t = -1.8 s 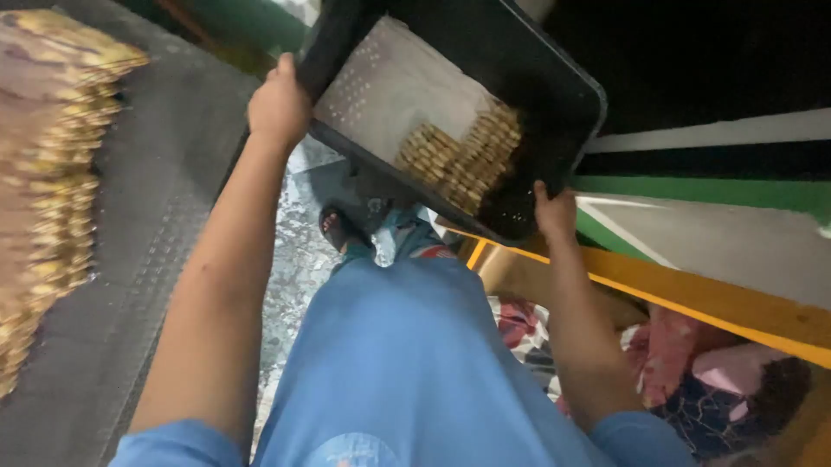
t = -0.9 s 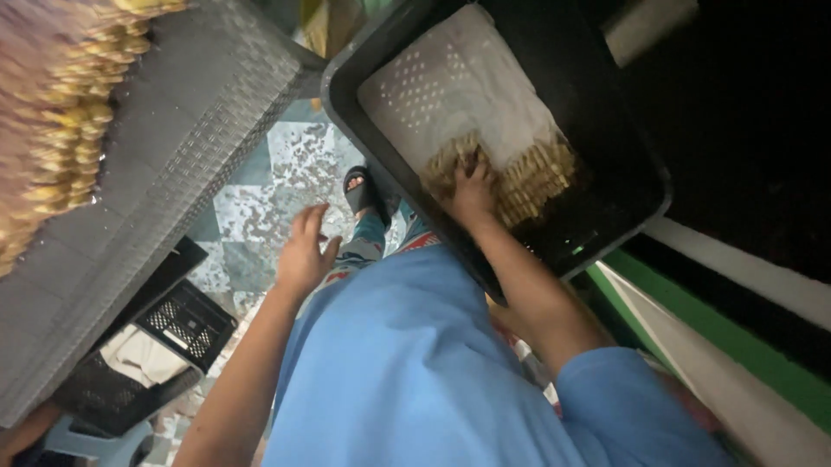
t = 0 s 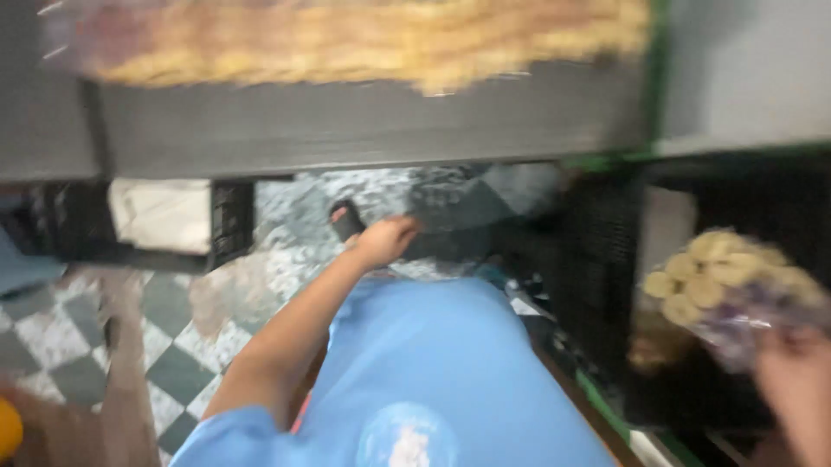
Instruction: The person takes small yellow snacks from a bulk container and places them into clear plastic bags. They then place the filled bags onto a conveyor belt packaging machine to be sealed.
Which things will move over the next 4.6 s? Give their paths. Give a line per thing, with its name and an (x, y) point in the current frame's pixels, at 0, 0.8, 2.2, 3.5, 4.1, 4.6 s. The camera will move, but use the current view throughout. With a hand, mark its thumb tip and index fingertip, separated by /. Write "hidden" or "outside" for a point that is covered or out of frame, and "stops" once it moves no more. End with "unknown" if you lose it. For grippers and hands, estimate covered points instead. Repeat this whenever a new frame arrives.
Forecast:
bunch of bagged yellow snacks: (730, 292) (155, 115) (180, 128) stops
left hand: (414, 234)/(420, 230) (138, 151)/(40, 101) (137, 199)/(140, 198) (405, 277)/(399, 268) (380, 290)/(373, 279) (356, 270)/(353, 260)
right hand: (762, 322)/(758, 344) (98, 106)/(147, 114) (507, 184)/(518, 163) (614, 339)/(654, 336) (607, 337)/(617, 342) (659, 332)/(664, 334)

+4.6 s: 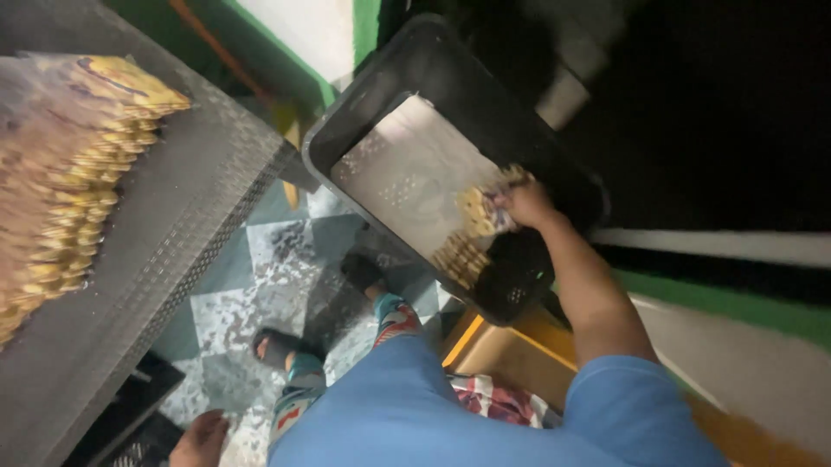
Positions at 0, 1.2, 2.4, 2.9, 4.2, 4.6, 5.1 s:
bunch of bagged yellow snacks: (493, 208) (2, 418) outside stops
left hand: (226, 421)/(221, 413) outside outside (197, 422)/(202, 416) (297, 353)/(294, 353) (270, 360)/(261, 371) (284, 339)/(275, 347)
right hand: (493, 199)/(504, 192) outside (27, 368)/(30, 332) (457, 225)/(470, 211) (458, 275)/(461, 257) (439, 255)/(452, 228) (443, 268)/(439, 227)

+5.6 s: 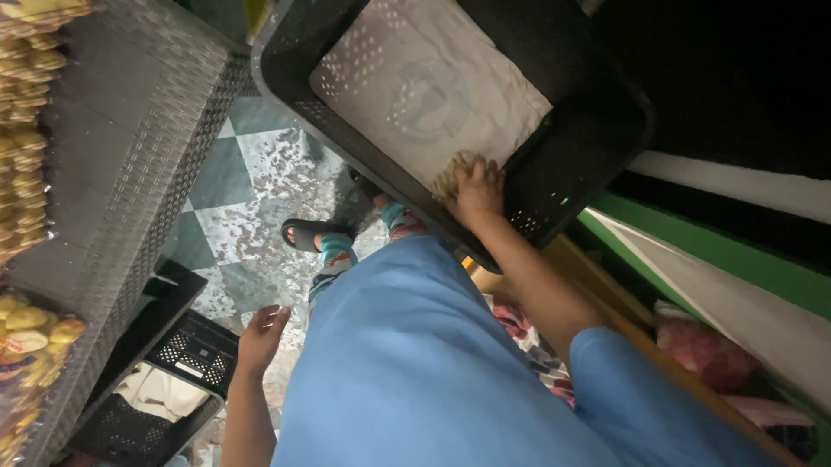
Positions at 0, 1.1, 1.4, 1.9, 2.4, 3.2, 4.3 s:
bunch of bagged yellow snacks: (462, 184) (462, 179) (471, 127) (42, 238) (18, 316) (32, 293) outside
left hand: (288, 307)/(276, 309) (293, 307)/(290, 302) (291, 295)/(292, 290) (172, 314)/(176, 300) (57, 365)/(6, 355) (31, 346)/(17, 359) outside
right hand: (444, 198)/(457, 170) (472, 186)/(473, 188) (476, 122)/(502, 141) (24, 224)/(80, 217) outside/(53, 300) (65, 269)/(22, 228) outside

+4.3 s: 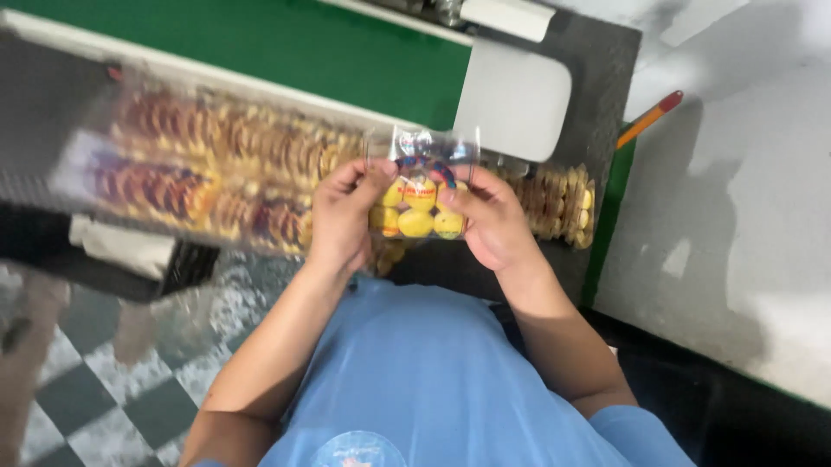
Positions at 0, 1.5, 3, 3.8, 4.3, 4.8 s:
clear bag of six yellow snacks: (419, 195) (505, 25) outside stops
clear bag of six yellow snacks: hidden hidden hidden (441, 177) (441, 107) (494, 45)
left hand: (391, 163)/(391, 162) (456, 30)/(436, 25) (362, 262)/(357, 272) (400, 152)/(392, 157) (399, 89)/(413, 60) (452, 50)/(447, 45)
right hand: (438, 191)/(442, 174) (548, 25)/(545, 32) (514, 62)/(517, 67) (472, 124)/(470, 136) (495, 89)/(495, 82) (523, 66)/(535, 63)

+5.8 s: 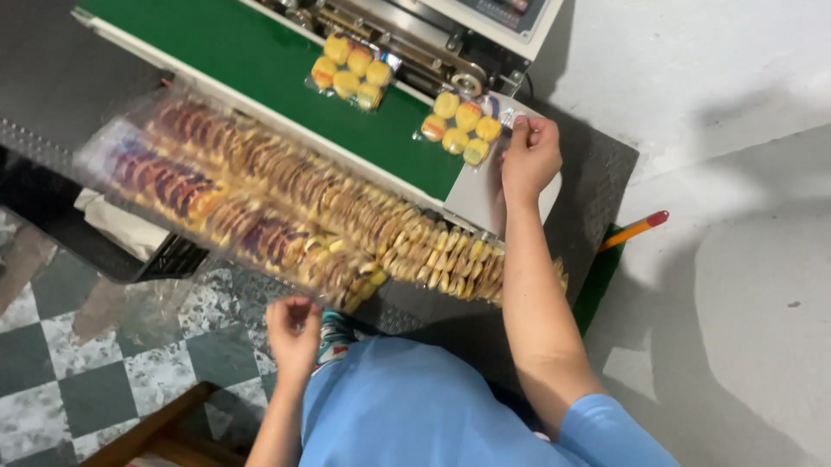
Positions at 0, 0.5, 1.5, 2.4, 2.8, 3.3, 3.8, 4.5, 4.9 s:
clear bag of six yellow snacks: (462, 127) (347, 68) stops
clear bag of six yellow snacks: hidden hidden (418, 238) (469, 185) (488, 167) (467, 130) (434, 110) stops
clear bag of six yellow snacks: hidden hidden hidden hidden hidden hidden hidden (309, 265) (355, 251)
left hand: (312, 308)/(303, 303) (328, 294)/(318, 301) (390, 204)/(390, 198) (447, 159)/(450, 155) (478, 117)/(465, 119) (319, 264)/(318, 264) (328, 292)/(312, 291) (324, 289)/(314, 295) (359, 217)/(360, 206)
right hand: (526, 123)/(527, 126) (489, 230)/(492, 220) (446, 214)/(452, 217) (506, 176)/(507, 168) (547, 148)/(545, 152) (518, 111)/(530, 121) (528, 149)/(529, 153) (373, 304)/(383, 245) (371, 248)/(395, 229)

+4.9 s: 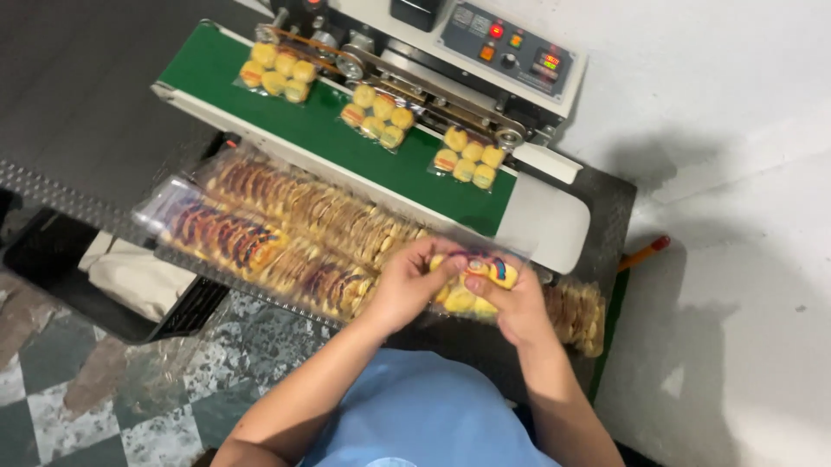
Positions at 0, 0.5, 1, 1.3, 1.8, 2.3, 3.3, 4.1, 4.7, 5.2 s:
clear bag of six yellow snacks: (474, 283) (510, 234) (567, 185) (588, 173) (561, 167) (530, 154) (543, 137) stops
clear bag of six yellow snacks: hidden hidden hidden hidden hidden hidden (425, 299) (546, 259) (541, 209) (544, 197)
left hand: (466, 253)/(462, 243) (472, 200)/(448, 199) (507, 194)/(519, 176) (522, 189)/(522, 184) (508, 160)/(491, 155) (393, 340)/(379, 352) (433, 328)/(432, 321) (534, 232)/(530, 235) (498, 201)/(533, 183) (516, 190)/(515, 186)
right hand: (460, 282)/(478, 263) (530, 229)/(536, 227) (561, 210)/(564, 197) (573, 203)/(573, 196) (577, 170)/(576, 174) (565, 156)/(561, 170) (504, 306)/(503, 284) (571, 247)/(575, 244) (582, 213)/(581, 202) (570, 200)/(571, 191)

